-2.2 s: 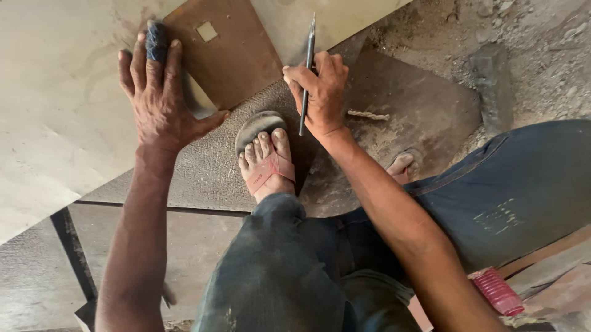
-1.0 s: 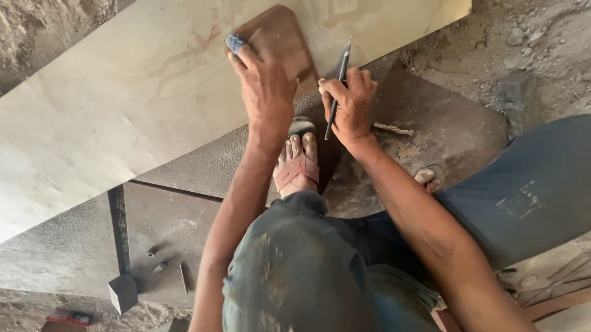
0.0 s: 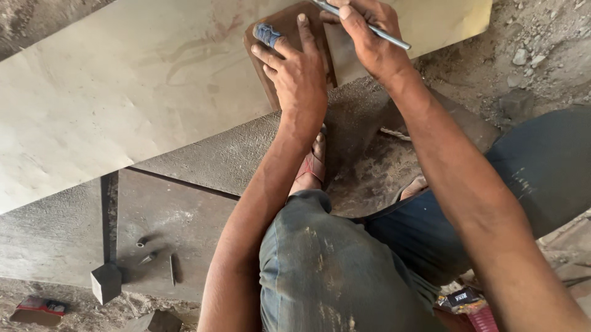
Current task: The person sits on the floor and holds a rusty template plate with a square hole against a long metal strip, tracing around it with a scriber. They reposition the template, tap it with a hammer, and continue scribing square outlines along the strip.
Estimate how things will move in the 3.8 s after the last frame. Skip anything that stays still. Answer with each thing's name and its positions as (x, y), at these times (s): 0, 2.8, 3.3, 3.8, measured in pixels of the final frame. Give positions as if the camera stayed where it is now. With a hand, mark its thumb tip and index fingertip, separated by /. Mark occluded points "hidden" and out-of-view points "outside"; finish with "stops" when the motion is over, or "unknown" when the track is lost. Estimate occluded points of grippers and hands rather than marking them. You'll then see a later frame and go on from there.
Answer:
rusty template plate with square hole: (290, 53) (273, 83) (279, 76) (277, 72)
metal scriber: (362, 24) hidden (232, 106) (233, 101)
left hand: (304, 66)/(300, 15) (280, 78)/(276, 44) (300, 100)/(297, 76) (299, 99)/(298, 73)

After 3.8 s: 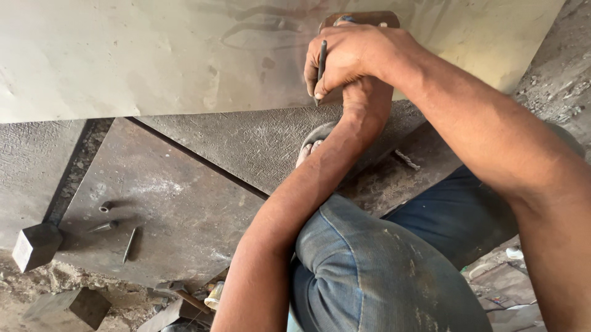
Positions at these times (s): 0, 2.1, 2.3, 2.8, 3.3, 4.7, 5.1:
rusty template plate with square hole: (358, 53) (325, 65) (365, 59) (369, 62) (373, 55) stops
metal scriber: (321, 66) hidden (435, 116) (418, 111) (415, 105) stops
long metal sheet strip: (194, 41) (280, 37) (287, 34) (299, 52) stops
left hand: (373, 87)/(377, 62) (314, 113)/(322, 36) (348, 106)/(366, 30) (344, 105)/(338, 22) (349, 100)/(338, 15) (340, 94)/(343, 14) (346, 92)/(343, 17)
right hand: (328, 100)/(320, 93) (515, 83)/(528, 78) (423, 109)/(436, 102) (397, 110)/(413, 97) (397, 99)/(408, 89) (402, 97)/(409, 90) (402, 95)/(409, 90)

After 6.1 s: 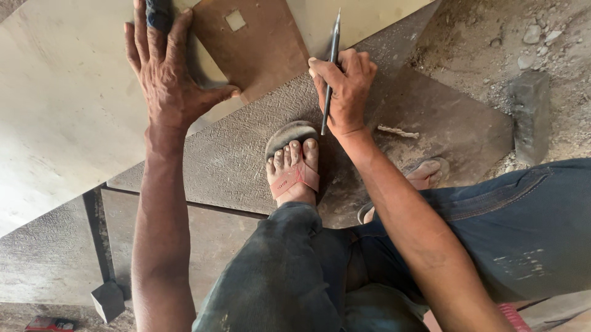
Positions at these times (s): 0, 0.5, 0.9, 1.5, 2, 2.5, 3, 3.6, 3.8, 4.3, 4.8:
left hand: (242, 93)/(186, 14) (240, 94)/(186, 10) (241, 92)/(187, 10) (236, 95)/(187, 11) (235, 94)/(188, 10) (234, 95)/(187, 11) (237, 92)/(185, 11) (234, 94)/(184, 13) (232, 94)/(184, 14) (240, 92)/(183, 13) (233, 85)/(199, 24)

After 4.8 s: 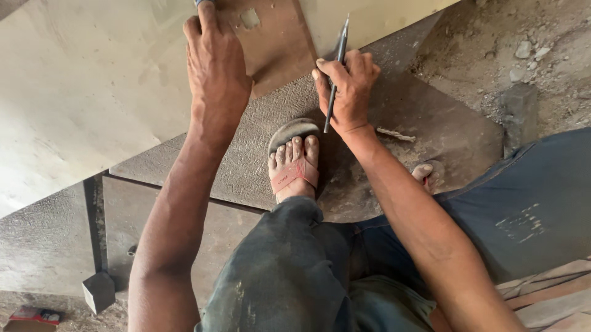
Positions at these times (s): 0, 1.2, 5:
rusty template plate with square hole: (261, 41) (265, 31) (249, 30)
metal scriber: (337, 74) (340, 73) outside
left hand: (243, 79)/(217, 21) (294, 46)/outside (280, 43)/outside
right hand: (313, 71)/(319, 64) (315, 72)/(322, 63) (196, 4)/(195, 2)

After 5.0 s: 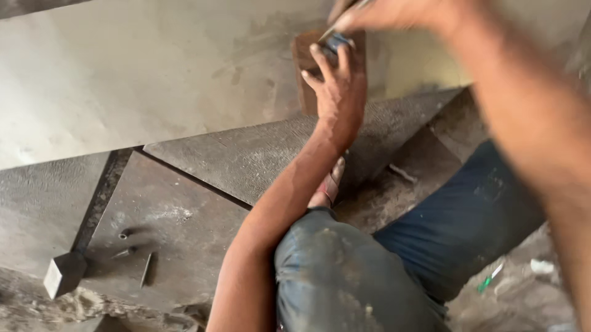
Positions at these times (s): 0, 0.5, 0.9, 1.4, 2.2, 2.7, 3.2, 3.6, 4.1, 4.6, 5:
rusty template plate with square hole: (330, 72) (330, 64) (326, 64) (322, 76) (248, 108) (327, 91) (342, 93) (348, 91) stops
metal scriber: (342, 20) (297, 77) (276, 18) (483, 46) (432, 97) (403, 125) (387, 127) stops
long metal sheet strip: (194, 60) (194, 60) (194, 60) (194, 60) (242, 56) (238, 85) (245, 95) stops
left hand: (350, 87)/(352, 39) (353, 103)/(355, 66) (346, 74)/(343, 35) (335, 88)/(339, 44) (257, 153)/(237, 85) (311, 136)/(324, 70) (315, 125)/(306, 61) (325, 123)/(312, 62) stops
right hand: (325, 52)/(319, 48) (301, 103)/(295, 98) (306, 59)/(295, 47) (475, 34)/(521, 28) unknown

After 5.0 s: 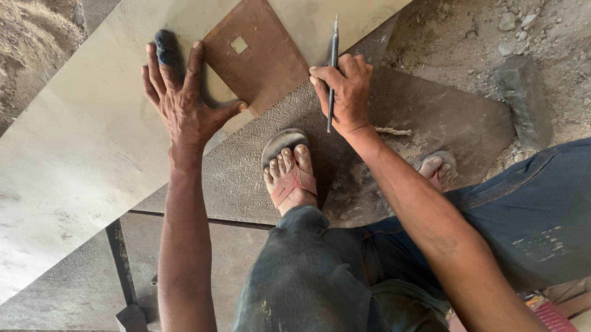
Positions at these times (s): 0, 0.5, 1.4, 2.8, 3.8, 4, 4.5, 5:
rusty template plate with square hole: (256, 55) (257, 58) (254, 58) (253, 56) (262, 66) (269, 71) (272, 77) (275, 83)
metal scriber: (332, 75) (333, 77) (331, 76) (330, 75) (334, 90) (334, 90) (334, 90) hidden
left hand: (250, 105)/(198, 45) (251, 106)/(200, 46) (249, 104)/(198, 46) (248, 105)/(197, 44) (299, 108)/(267, 47) (299, 110)/(272, 48) (287, 107)/(273, 48) (284, 69)/outside
right hand: (311, 78)/(312, 73) (311, 81)/(312, 75) (310, 81)/(311, 75) (309, 77)/(309, 73) (362, 188)/(368, 137) outside (498, 257)/(498, 254) (374, 272)/(381, 266)

